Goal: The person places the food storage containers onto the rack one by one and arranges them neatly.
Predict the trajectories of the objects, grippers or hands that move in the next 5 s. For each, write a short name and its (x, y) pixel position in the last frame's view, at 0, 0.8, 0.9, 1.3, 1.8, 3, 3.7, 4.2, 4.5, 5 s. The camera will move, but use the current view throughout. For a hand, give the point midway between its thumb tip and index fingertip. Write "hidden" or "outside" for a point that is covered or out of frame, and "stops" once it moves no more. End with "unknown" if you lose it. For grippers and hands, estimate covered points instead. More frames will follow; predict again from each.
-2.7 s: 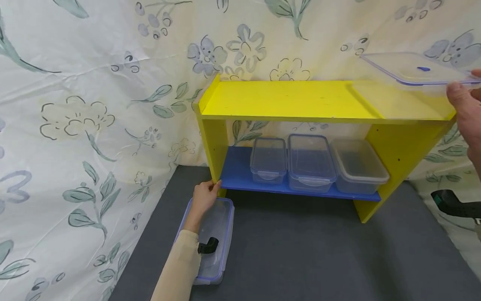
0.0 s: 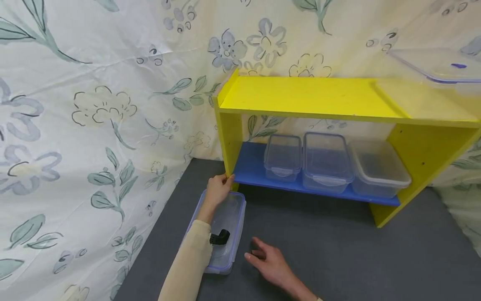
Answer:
large clear container with blue-rimmed lid: (218, 232) (218, 232) (218, 232) (218, 231) (222, 232) (238, 241) (251, 246) (262, 246) (273, 240) (282, 236)
right hand: (250, 246) (233, 254) (233, 250) (232, 247) (239, 248) (267, 252) (281, 259) (294, 261) (307, 260) (319, 260)

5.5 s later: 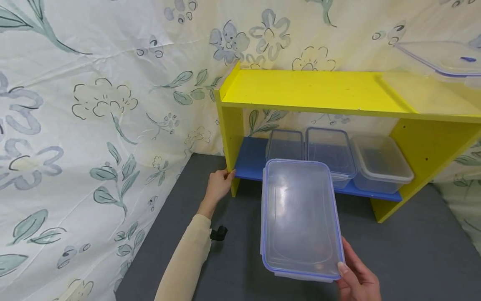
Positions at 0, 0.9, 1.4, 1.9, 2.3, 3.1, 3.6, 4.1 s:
large clear container with blue-rimmed lid: (301, 220) (342, 185) (349, 158) (341, 141) (342, 127) (341, 99) (330, 84) hidden
right hand: (343, 249) (399, 234) (404, 206) (406, 187) (411, 163) (411, 93) (389, 75) unknown

